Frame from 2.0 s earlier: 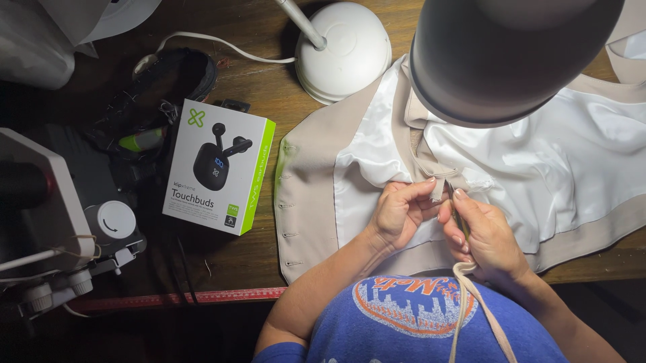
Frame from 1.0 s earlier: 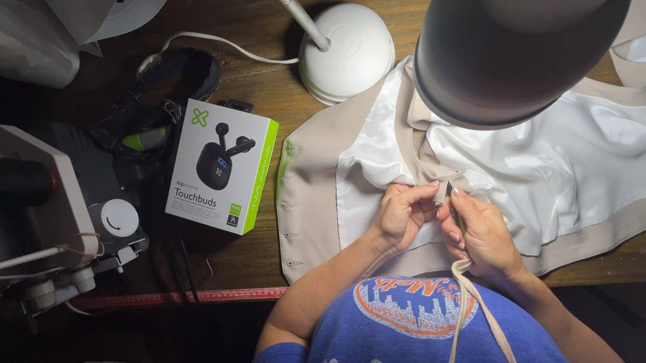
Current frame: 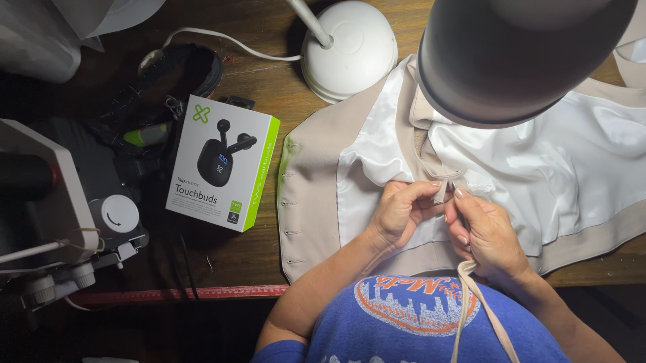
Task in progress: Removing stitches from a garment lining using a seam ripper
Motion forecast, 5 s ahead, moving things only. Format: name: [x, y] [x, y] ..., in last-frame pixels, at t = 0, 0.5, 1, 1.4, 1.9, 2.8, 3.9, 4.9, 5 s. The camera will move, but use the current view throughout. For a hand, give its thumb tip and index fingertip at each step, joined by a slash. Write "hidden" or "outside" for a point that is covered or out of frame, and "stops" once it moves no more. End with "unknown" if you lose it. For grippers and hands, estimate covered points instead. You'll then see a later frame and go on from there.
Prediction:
small thread snips on a ribbon: [459, 210] [465, 204] [475, 210] [477, 207] [480, 192] [482, 195] [458, 208] [486, 198] [489, 198]
left hand: [440, 185]/[444, 187] [431, 201]/[439, 195] [428, 183]/[442, 179] [436, 185]/[435, 183] [428, 182]/[425, 179] [439, 190]/[442, 183] [438, 194]/[445, 190] [443, 209]/[447, 205] [438, 207]/[442, 205]
right hand: [458, 189]/[445, 218] [441, 202]/[451, 180] [450, 196]/[458, 184] [457, 188]/[454, 183] [454, 181]/[453, 176] [457, 185]/[456, 185] [458, 208]/[451, 226] [467, 190]/[464, 211] [465, 187]/[454, 206]

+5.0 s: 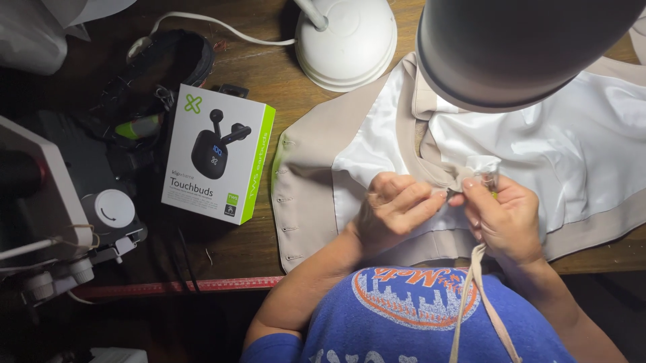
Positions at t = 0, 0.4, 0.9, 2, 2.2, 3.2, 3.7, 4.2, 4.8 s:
small thread snips on a ribbon: [493, 188] [499, 191] [499, 196] [468, 207] [462, 199] [461, 197] [466, 203] [464, 201] [468, 208]
left hand: [438, 198]/[442, 195] [432, 180]/[444, 181] [446, 170]/[450, 157] [448, 171]/[450, 170] [445, 169]/[449, 165] [454, 177]/[455, 175] [451, 174]/[441, 190] [451, 172]/[435, 192] [449, 174]/[444, 188]
right hand: [467, 177]/[456, 196] [469, 182]/[466, 194] [485, 196]/[471, 206] [470, 187]/[449, 210] [465, 191]/[447, 213] [466, 186]/[451, 214] [467, 186]/[455, 214] [466, 184]/[457, 215] [469, 183]/[450, 211]

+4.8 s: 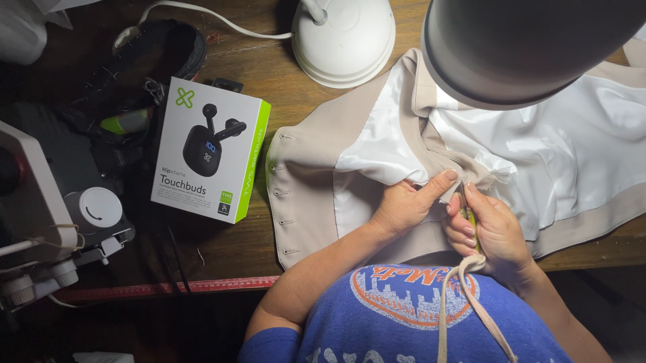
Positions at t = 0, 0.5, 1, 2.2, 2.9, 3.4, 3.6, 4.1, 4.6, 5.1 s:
small thread snips on a ribbon: [467, 207] [468, 209] [483, 209] [478, 214] [434, 220] [451, 162] [443, 160] [440, 164] stops
left hand: [451, 173]/[445, 187] [453, 173]/[444, 188] [450, 176]/[454, 173] [456, 193]/[454, 173] [423, 160]/[406, 137] [411, 151]/[422, 148] [420, 162]/[412, 141] [420, 171]/[412, 148] [422, 172]/[413, 150] [425, 174]/[418, 154]
right hand: [469, 182]/[450, 210] [467, 184]/[458, 217] [459, 191]/[465, 176] [461, 200]/[461, 183] [415, 218]/[417, 219] [446, 166]/[446, 181] [444, 166]/[440, 183] [443, 173]/[446, 188] [444, 176]/[448, 190] [445, 178]/[458, 182]

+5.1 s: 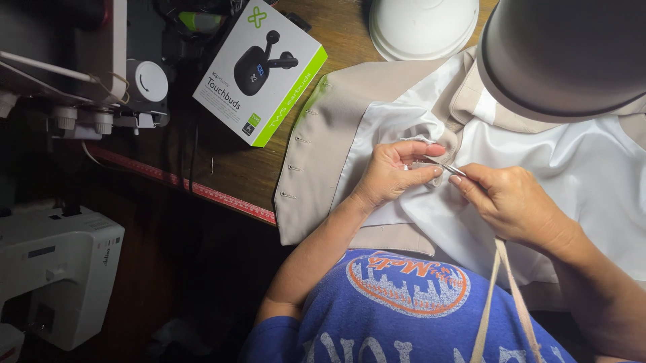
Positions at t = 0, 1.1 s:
right hand: [457, 183]/[467, 193] [457, 184]/[482, 194]

